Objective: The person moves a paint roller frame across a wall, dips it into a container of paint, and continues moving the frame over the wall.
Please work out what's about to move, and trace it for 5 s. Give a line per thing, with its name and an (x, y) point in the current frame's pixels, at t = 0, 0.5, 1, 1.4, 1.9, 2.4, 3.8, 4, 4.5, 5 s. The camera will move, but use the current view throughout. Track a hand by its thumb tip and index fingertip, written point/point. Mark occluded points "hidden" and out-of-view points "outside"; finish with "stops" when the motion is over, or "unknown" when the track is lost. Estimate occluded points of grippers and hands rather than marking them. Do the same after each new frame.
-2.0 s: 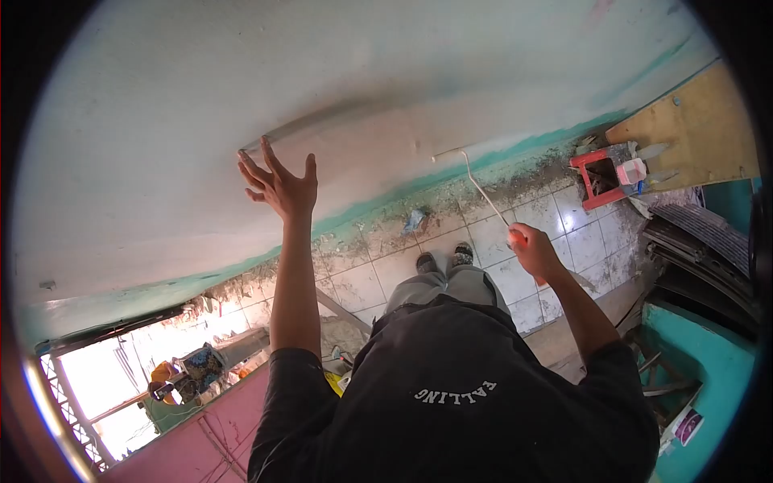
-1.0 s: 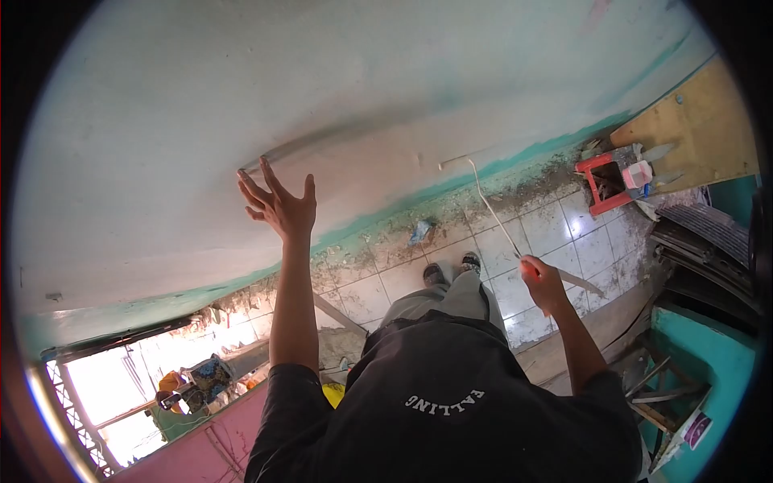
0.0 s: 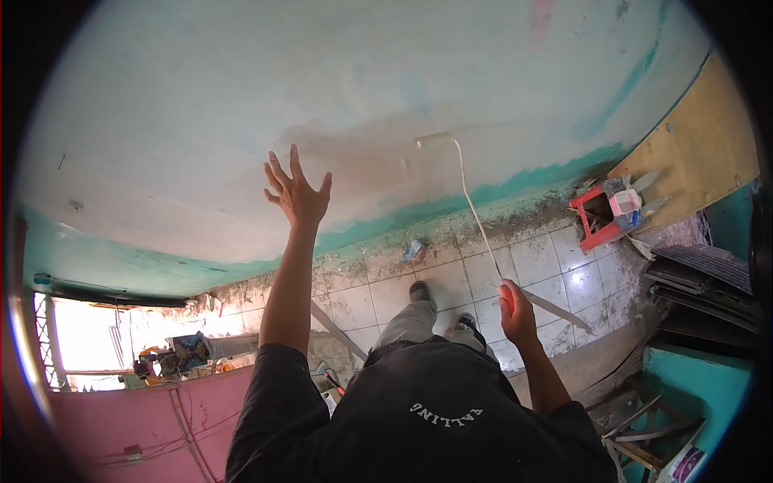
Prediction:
long-handled paint roller with orange grip: (477, 221) (443, 146) (414, 98) outside outside outside outside hidden outside outside
left hand: (325, 176)/(293, 146) (296, 166)/(259, 132) (247, 114)/(207, 86) (206, 68)/(167, 44) (181, 43)/(147, 21) (173, 27)/(143, 8) (184, 19)/(143, 8) (185, 19)/(144, 7) (172, 19)/(134, 10) (141, 41)/(100, 42)
right hand: (503, 301)/(506, 282) (470, 252)/(475, 230) (433, 223)/(435, 197) (407, 141)/(420, 99) (394, 96)/(408, 41) (398, 104)/(414, 60) (391, 91)/(407, 56) (361, 2)/outside (389, 91)/(402, 49) (382, 110)/(393, 70)

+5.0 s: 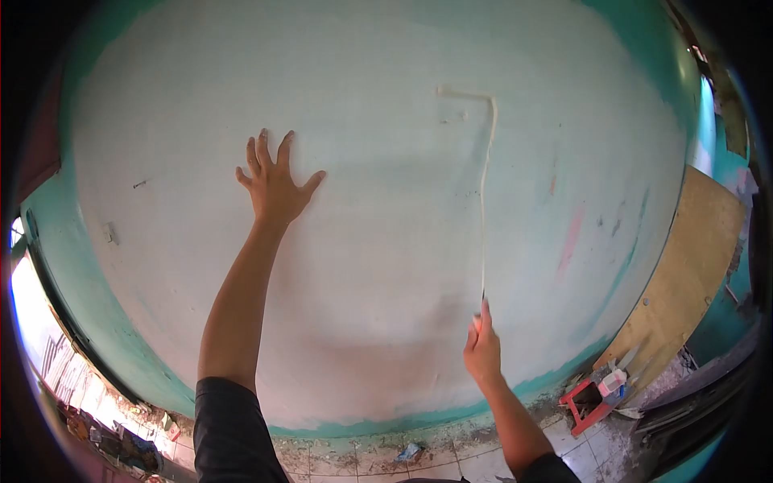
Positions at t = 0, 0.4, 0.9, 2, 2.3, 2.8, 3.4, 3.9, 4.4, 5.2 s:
long-handled paint roller with orange grip: (483, 215) (488, 146) (477, 194) (420, 294) (419, 242) (413, 307) (408, 244) (393, 172) (405, 278) (386, 240)
left hand: (317, 174)/(289, 133) (316, 179)/(289, 134) (318, 176)/(290, 133) (255, 208)/(217, 173) stops
right hand: (471, 329)/(485, 301) (481, 260)/(496, 227) (474, 307)/(490, 280) (406, 398)/(418, 380) (400, 351)/(416, 329) (392, 400)/(406, 385) (387, 348)/(403, 328) (382, 284)/(397, 256) (383, 383)/(398, 366) (364, 346)/(380, 327)

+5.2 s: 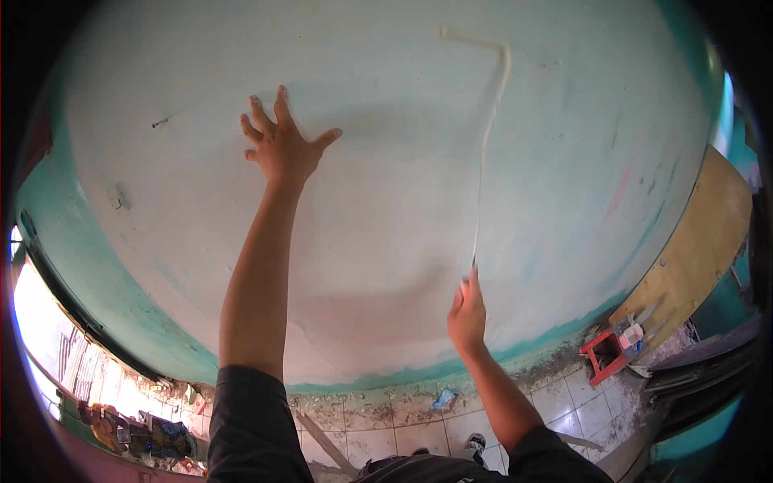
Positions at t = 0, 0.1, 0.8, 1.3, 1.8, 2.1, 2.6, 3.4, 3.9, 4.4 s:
long-handled paint roller with orange grip: (482, 175) (483, 153) (473, 167) (469, 203) (455, 252) (456, 189) (453, 188) (444, 186) (443, 201) (437, 252)
right hand: (458, 290)/(475, 268) (459, 272)/(477, 249) (456, 280)/(470, 257) (453, 312)/(467, 293) (438, 352)/(450, 335) (437, 300)/(451, 279) (441, 299)/(455, 277) (432, 304)/(446, 281) (437, 315)/(449, 291) (437, 357)/(447, 337)

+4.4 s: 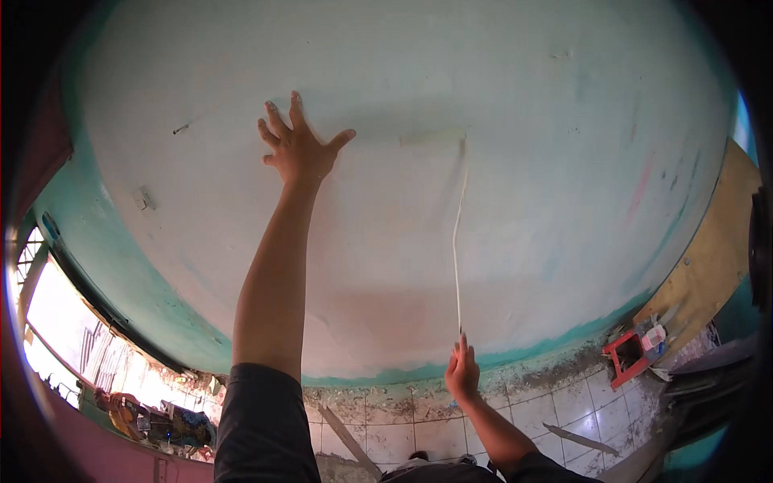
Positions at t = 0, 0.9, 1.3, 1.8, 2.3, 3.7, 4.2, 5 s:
long-handled paint roller with orange grip: (455, 248) (458, 95) (461, 181) (479, 131) (480, 56) (500, 95) (498, 178) (514, 107)
right hand: (453, 353)/(464, 333) (440, 232)/(463, 193) (436, 307)/(459, 278) (463, 263)/(486, 228) (475, 193)/(498, 147) (478, 221)/(505, 183) (465, 303)/(487, 274) (494, 248)/(521, 205)

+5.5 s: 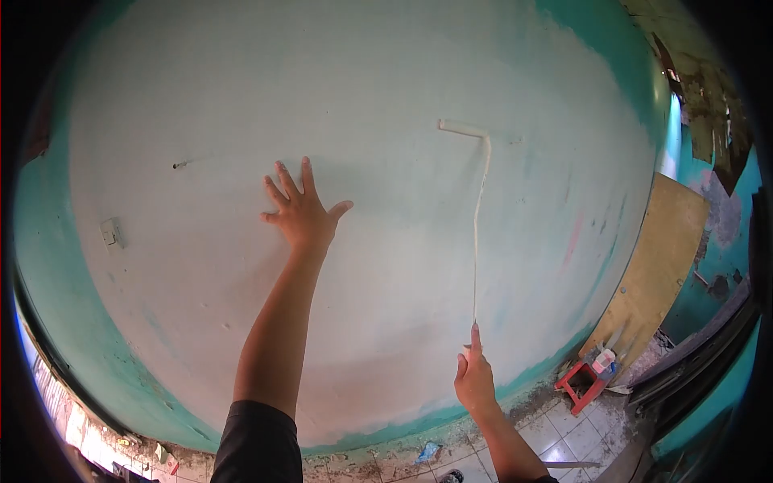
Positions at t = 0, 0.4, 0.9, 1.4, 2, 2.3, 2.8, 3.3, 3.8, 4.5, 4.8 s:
long-handled paint roller with orange grip: (476, 244) (486, 182) (483, 184) (457, 260) (470, 242) (489, 186) (472, 241) (443, 247) (447, 260) (446, 274) (466, 191)
right hand: (463, 353)/(481, 320) (473, 291)/(494, 252) (468, 291)/(488, 254) (435, 365)/(453, 339) (450, 345)/(468, 318) (471, 285)/(490, 254) (446, 355)/(465, 331) (428, 355)/(446, 328) (429, 364)/(447, 340) (432, 379)/(450, 353) (453, 291)/(474, 257)

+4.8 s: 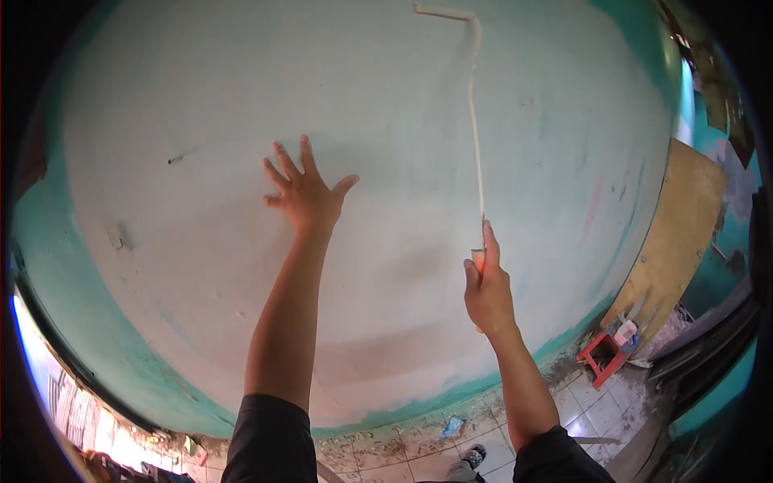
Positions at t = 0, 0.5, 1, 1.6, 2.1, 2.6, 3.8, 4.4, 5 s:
long-handled paint roller with orange grip: (477, 155) (471, 167) (459, 223) (461, 206) (461, 229) (478, 80) (463, 233) (469, 289) (501, 358)
right hand: (469, 264)/(490, 226) (461, 283)/(483, 249) (448, 339)/(467, 312) (447, 320)/(466, 291) (449, 335)/(463, 317) (473, 165)/(485, 152) (451, 345)/(465, 330) (467, 389)/(478, 377) (518, 440)/(526, 426)

